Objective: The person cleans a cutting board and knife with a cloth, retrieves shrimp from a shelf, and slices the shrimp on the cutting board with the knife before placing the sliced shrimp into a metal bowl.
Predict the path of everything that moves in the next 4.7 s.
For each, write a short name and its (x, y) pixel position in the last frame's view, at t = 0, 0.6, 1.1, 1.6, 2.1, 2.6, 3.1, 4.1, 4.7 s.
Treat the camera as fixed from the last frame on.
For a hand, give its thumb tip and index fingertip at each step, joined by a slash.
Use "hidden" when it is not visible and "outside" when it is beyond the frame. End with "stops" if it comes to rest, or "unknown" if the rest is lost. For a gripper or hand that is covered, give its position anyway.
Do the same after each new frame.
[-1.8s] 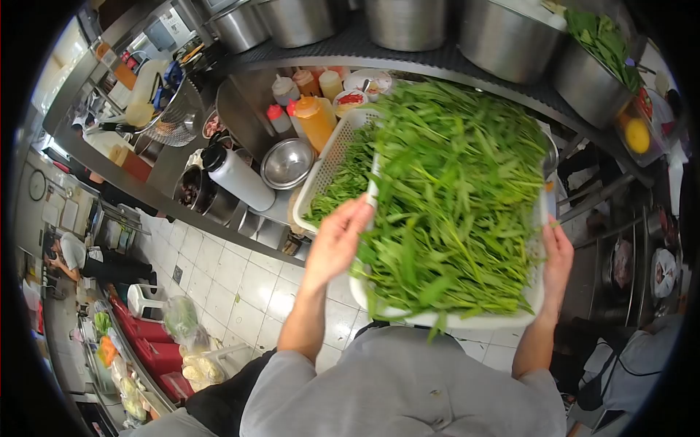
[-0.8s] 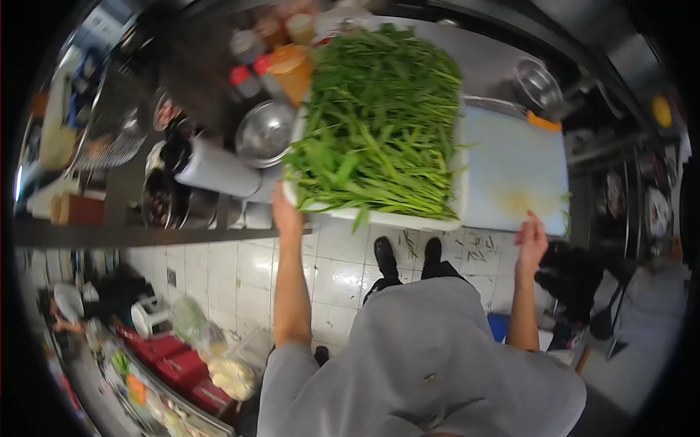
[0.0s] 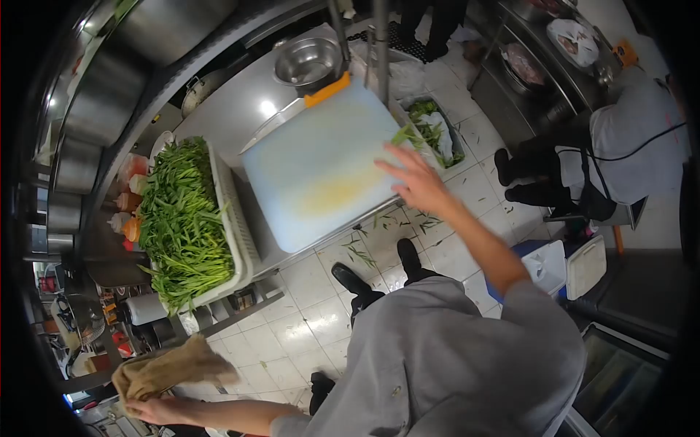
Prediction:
brown cloth: (170, 369) (218, 318) (318, 191) (489, 173) (367, 138) (258, 263) (256, 248) (281, 133) (420, 147)
orange-handled knife: (297, 108) (297, 108) (297, 108) (297, 108) (297, 108) (297, 108) (297, 108) (420, 136) (358, 122)
green vegetable scraps: (406, 137) (404, 119) hidden hidden hidden hidden hidden hidden hidden
left hand: (132, 387)/(117, 394) (159, 362)/(128, 354) (307, 207)/(289, 187) (479, 183)/(473, 155) (386, 274)/(382, 243) (321, 319)/(326, 312) (281, 279)/(271, 268) (296, 126)/(291, 124) (388, 151)/(397, 145)
right hand: (394, 184)/(379, 166) (415, 123)/(400, 112) (448, 94)/(449, 83) (499, 191)/(484, 179) (365, 124)/(367, 110) (261, 234)/(264, 232) (267, 244)/(259, 239) (481, 167)/(475, 155) (428, 144)/(424, 125)

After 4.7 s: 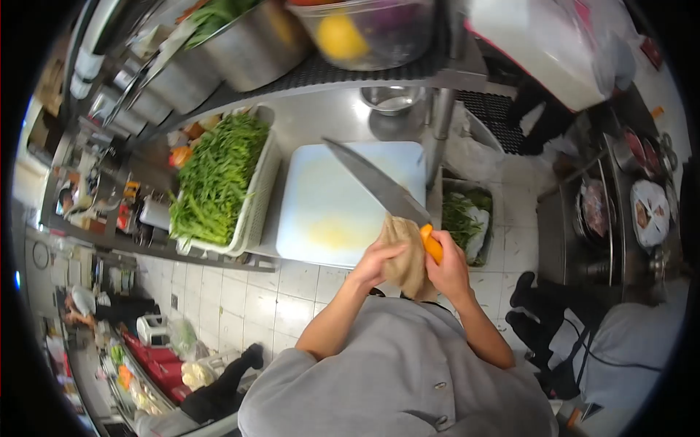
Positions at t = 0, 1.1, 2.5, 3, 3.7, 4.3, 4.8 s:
brown cloth: (405, 256) (290, 192) (257, 213) hidden hidden hidden hidden
orange-handled knife: (385, 197) (388, 187) (370, 198) stops
small steel bowl: (183, 197) (183, 197) (183, 197) (183, 197) (184, 201) (177, 181) (143, 219)
left hand: (389, 238)/(404, 235) (319, 198)/(306, 185) (224, 327)/(233, 320) (222, 315)/(226, 315) (184, 304)/(187, 304) (194, 314)/(198, 315) (194, 297)/(195, 296)
right hand: (425, 252)/(432, 235) (409, 230)/(418, 215) (228, 304)/(233, 303) (190, 277)/(184, 261) (188, 214)/(189, 208) (176, 183)/(181, 184) (155, 242)/(149, 240)

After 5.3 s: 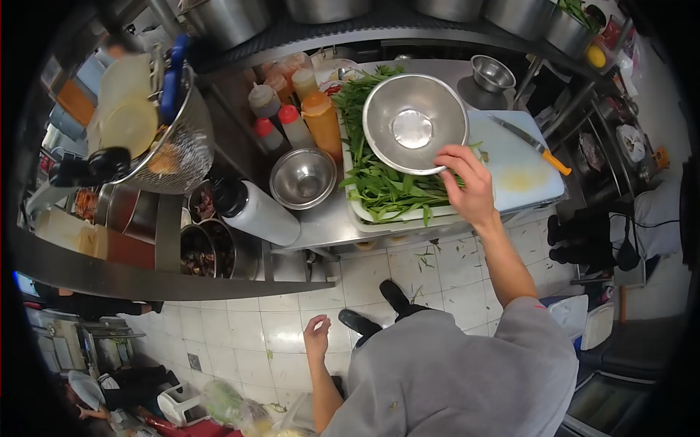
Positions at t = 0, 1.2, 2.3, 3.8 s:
small steel bowl: (415, 123) (288, 192) hidden hidden
left hand: (328, 320)/(326, 317) (307, 343)/(304, 340) (241, 392)/(242, 390) (158, 279)/(161, 277)
right hand: (442, 171)/(440, 163) (305, 190)/(303, 180) (181, 271)/(179, 259) (175, 273)/(176, 268)

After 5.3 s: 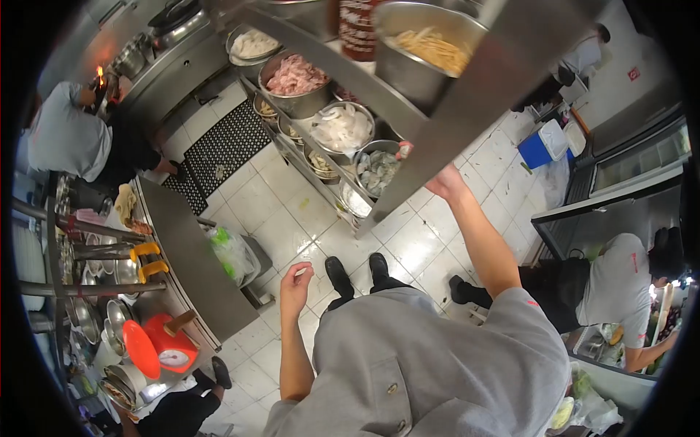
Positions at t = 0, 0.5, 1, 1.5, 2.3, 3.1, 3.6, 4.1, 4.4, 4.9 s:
handful of raw shrimp: (402, 152) (415, 158) (434, 158) (439, 174) (415, 162) (435, 165) (412, 159) (395, 164) (386, 167) (395, 171)
left hand: (311, 269)/(309, 264) (354, 241)/(352, 235) (375, 183)/(370, 175) (367, 182)/(365, 170) (394, 148)/(392, 141) (377, 158)/(372, 151) (369, 161)/(363, 157) (379, 166)/(373, 160) (370, 164)/(368, 159) (324, 170)/(324, 162)
right hand: (414, 147)/(401, 142) (426, 153)/(414, 146) (440, 161)/(434, 147) (450, 168)/(441, 160) (410, 161)/(406, 158) (438, 162)/(428, 151) (402, 156)/(395, 161) (396, 161)/(391, 162) (390, 165)/(388, 167) (390, 159)/(387, 161)

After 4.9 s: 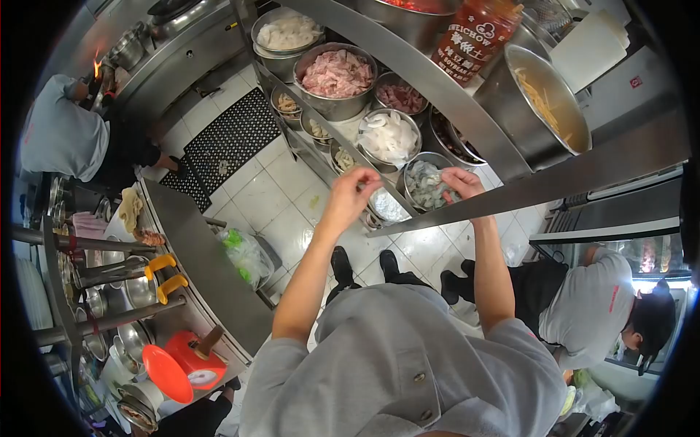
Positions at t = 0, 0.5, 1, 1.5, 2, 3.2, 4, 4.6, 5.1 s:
brown cloth: hidden hidden hidden hidden hidden (507, 40) (507, 40) (494, 43) (531, 16)
small steel bowl: hidden hidden hidden (462, 58) (462, 58) (519, 17) (501, 11) (486, 18) (486, 18)
small steel bowl: hidden hidden hidden hidden hidden (521, 22) (506, 29) stops
handful of raw shrimp: (446, 186) (440, 187) (526, 203) (521, 208) hidden hidden (514, 42) stops
left hand: (377, 182)/(377, 174) (364, 223)/(360, 224) (482, 247)/(477, 243) (511, 181)/(508, 178) (492, 72)/(489, 62) (531, 21)/(529, 18) (510, 18)/(509, 15) (504, 54)/(499, 52) (506, 38)/(502, 39)
right hand: (442, 174)/(437, 175) (443, 177)/(439, 177) (541, 196)/(536, 195) (531, 200)/(527, 201) (524, 244)/(523, 250) (554, 78)/(552, 79) (526, 42)/(522, 35) (538, 60)/(531, 54) (532, 16)/(527, 12)

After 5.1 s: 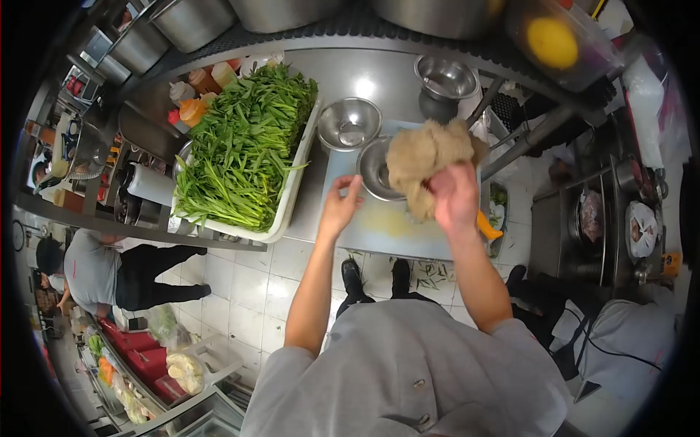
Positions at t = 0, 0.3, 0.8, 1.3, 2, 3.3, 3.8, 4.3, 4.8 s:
brown cloth: (430, 160) (406, 154) (471, 162) (498, 171) (385, 179) (315, 200) stops
orange-handled knife: (482, 222) (482, 222) (482, 222) (482, 222) (482, 222) (455, 195) (535, 266) (477, 270) (448, 267)
small steel bowl: (349, 123) (349, 123) (349, 123) (349, 123) (383, 144) (388, 134) stops
small steel bowl: (381, 169) (381, 171) (419, 140) (456, 142) stops
single raw shrimp: hidden hidden hidden hidden hidden hidden hidden (405, 216) (381, 221)
left hand: (356, 184)/(351, 179) (372, 182)/(366, 183) (397, 155)/(390, 158) (341, 146)/(342, 159) (359, 146)/(353, 149) (369, 170)/(369, 163) (469, 211)/(470, 197) (414, 217)/(403, 212) (377, 216)/(376, 211)
right hand: (447, 163)/(438, 142) (382, 182)/(379, 171) (505, 147)/(488, 141) (547, 154)/(529, 127) (382, 166)/(380, 165) (472, 236)/(478, 213) (531, 318)/(536, 302) (496, 318)/(497, 299) (471, 306)/(472, 279)

